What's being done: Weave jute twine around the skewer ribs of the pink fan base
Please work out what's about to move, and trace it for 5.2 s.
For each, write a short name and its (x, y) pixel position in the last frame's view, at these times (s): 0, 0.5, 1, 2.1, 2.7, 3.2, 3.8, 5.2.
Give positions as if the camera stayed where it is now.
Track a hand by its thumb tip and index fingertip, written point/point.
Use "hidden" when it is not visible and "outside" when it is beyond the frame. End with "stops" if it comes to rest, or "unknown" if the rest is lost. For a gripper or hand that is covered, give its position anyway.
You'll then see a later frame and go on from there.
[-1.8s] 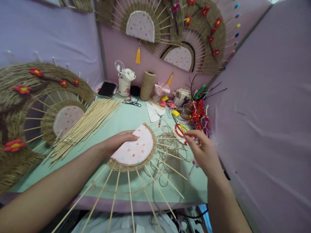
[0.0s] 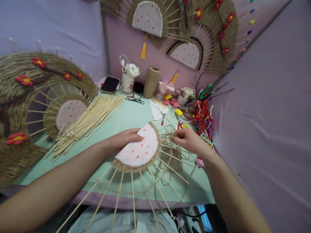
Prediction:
pink dotted fan base with skewer ribs: (140, 151) (140, 152) (136, 154) (126, 140) (125, 137) (123, 139) (124, 142) (125, 141)
jute twine strand: (170, 149) (171, 149) (172, 151) (178, 149) (186, 159) stops
pink hot glue gun: (200, 162) (200, 162) hidden hidden (203, 161) (234, 177) (191, 133) (173, 136)
left hand: (146, 140)/(148, 138) (145, 141)/(149, 137) (146, 135)/(146, 138) (137, 123)/(140, 129) (140, 123)/(143, 128) (137, 124)/(143, 128) (140, 126)/(145, 132) (141, 125)/(145, 131)
right hand: (171, 139)/(177, 143) (172, 131)/(173, 142) (168, 128)/(168, 141) (195, 148)/(196, 157) (204, 168)/(206, 164) (236, 185)/(230, 175) (187, 138)/(174, 133) (169, 141)/(163, 144)

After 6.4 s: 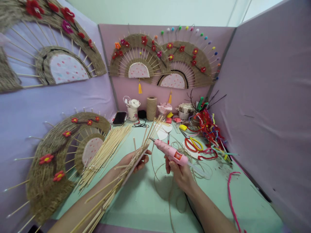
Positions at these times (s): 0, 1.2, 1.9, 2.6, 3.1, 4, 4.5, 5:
pink dotted fan base with skewer ribs: (134, 166) (134, 166) (134, 166) (135, 166) (135, 166) (140, 165) (140, 178) (142, 180)
jute twine strand: (179, 175) (179, 175) (179, 175) (179, 175) (179, 175) (179, 175) (166, 170) (170, 172)
pink hot glue gun: (172, 154) (172, 154) (172, 154) (182, 150) (229, 170) (228, 183) stops
left hand: (144, 148)/(151, 154) (144, 149)/(151, 154) (143, 148)/(151, 154) (144, 149)/(151, 155) (146, 151)/(152, 153) (148, 151)/(153, 157) (151, 155)/(152, 160) (152, 158)/(153, 162)
right hand: (170, 160)/(165, 163) (170, 159)/(167, 167) (170, 159)/(168, 169) (177, 155)/(175, 163) (223, 172)/(221, 174) (193, 164)/(190, 154) (164, 155)/(162, 155) (165, 155)/(167, 156)

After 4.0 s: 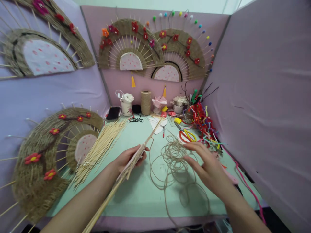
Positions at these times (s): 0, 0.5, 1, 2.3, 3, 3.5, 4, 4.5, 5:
pink dotted fan base with skewer ribs: (135, 159) (135, 171) (137, 173) (134, 171) (135, 171) (135, 172) (135, 169) stops
jute twine strand: (175, 159) (164, 163) (168, 164) (171, 153) (172, 153) (172, 159) (173, 160) (173, 157) (173, 156)
left hand: (142, 145)/(148, 150) (145, 149)/(147, 153) (147, 151)/(148, 155) (144, 149)/(145, 153) stops
right hand: (186, 154)/(183, 145) (158, 148)/(156, 148) (160, 147)/(161, 149) (177, 132)/(175, 129) (175, 126)/(177, 121) (159, 141)/(163, 137) (161, 140)/(165, 139) (173, 130)/(174, 135) (177, 131)/(179, 134)

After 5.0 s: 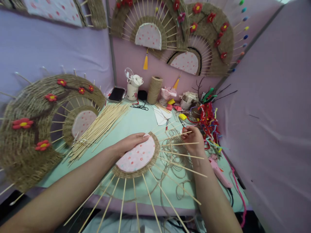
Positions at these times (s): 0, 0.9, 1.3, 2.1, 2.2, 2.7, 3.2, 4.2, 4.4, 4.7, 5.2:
pink dotted fan base with skewer ribs: (138, 157) (138, 159) (138, 159) (137, 154) (138, 154) (138, 156) (137, 157) (130, 150) (131, 149) (130, 150) (136, 155)
left hand: (151, 137)/(150, 140) (152, 141)/(151, 144) (152, 140)/(150, 144) (149, 135)/(148, 138) (150, 136)/(148, 139) (152, 138)/(150, 142) (151, 140)/(151, 145) stops
right hand: (186, 127)/(187, 130) (167, 138)/(169, 140) (168, 135)/(168, 139) (172, 136)/(173, 131) (172, 135)/(172, 130) (172, 137)/(168, 133) (172, 138)/(170, 135) (169, 137)/(168, 129) (170, 137)/(169, 130) (171, 136)/(168, 132) (174, 138)/(171, 135)

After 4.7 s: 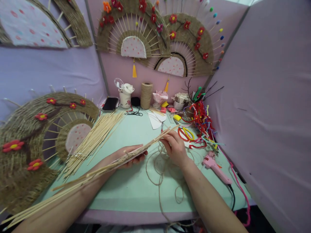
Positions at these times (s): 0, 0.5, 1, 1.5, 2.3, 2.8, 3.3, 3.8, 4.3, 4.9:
pink dotted fan base with skewer ribs: (125, 159) (130, 163) (130, 165) (130, 165) (130, 166) (131, 165) (131, 165) (131, 162) (134, 161) (131, 157)
jute twine strand: (164, 158) (164, 155) (164, 154) (164, 154) (164, 153) (164, 153) (164, 153) (165, 153) (169, 153) (173, 155)
left hand: (143, 145)/(146, 154) (145, 146)/(146, 152) (146, 147)/(146, 151) (144, 146)/(143, 151) (144, 146)/(143, 151) (144, 146)/(143, 151) (144, 146)/(142, 151) (142, 143)/(142, 147) (138, 140)/(138, 142) (135, 136)/(135, 138)
right hand: (163, 140)/(159, 136) (166, 141)/(162, 139) (166, 142)/(162, 140) (165, 143)/(162, 141) (165, 143)/(161, 143) (164, 143)/(161, 143) (165, 143)/(161, 143) (162, 143)/(162, 134) (169, 146)/(169, 142) (215, 166)/(218, 164)

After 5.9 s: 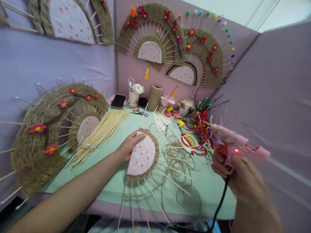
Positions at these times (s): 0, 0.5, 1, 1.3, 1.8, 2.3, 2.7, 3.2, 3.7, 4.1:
pink hot glue gun: (236, 144) (186, 127) (176, 127) (172, 129) (173, 130) (171, 132) (171, 132) (174, 131) (210, 160) (206, 169)
left hand: (147, 135)/(147, 133) (147, 140)/(149, 129) (147, 143)/(150, 133) (147, 143)/(150, 135) (147, 143)/(150, 135) (147, 144)/(150, 135) (147, 144)/(150, 135) (147, 143)/(150, 135) (146, 139)/(148, 131) (145, 136)/(143, 135)
right hand: (227, 152)/(218, 154) (188, 134)/(190, 145) (178, 133)/(183, 143) (174, 134)/(181, 145) (176, 134)/(175, 142) (174, 136)/(177, 147) (174, 136)/(176, 146) (177, 136)/(177, 145) (208, 163)/(211, 164) (205, 170)/(206, 164)

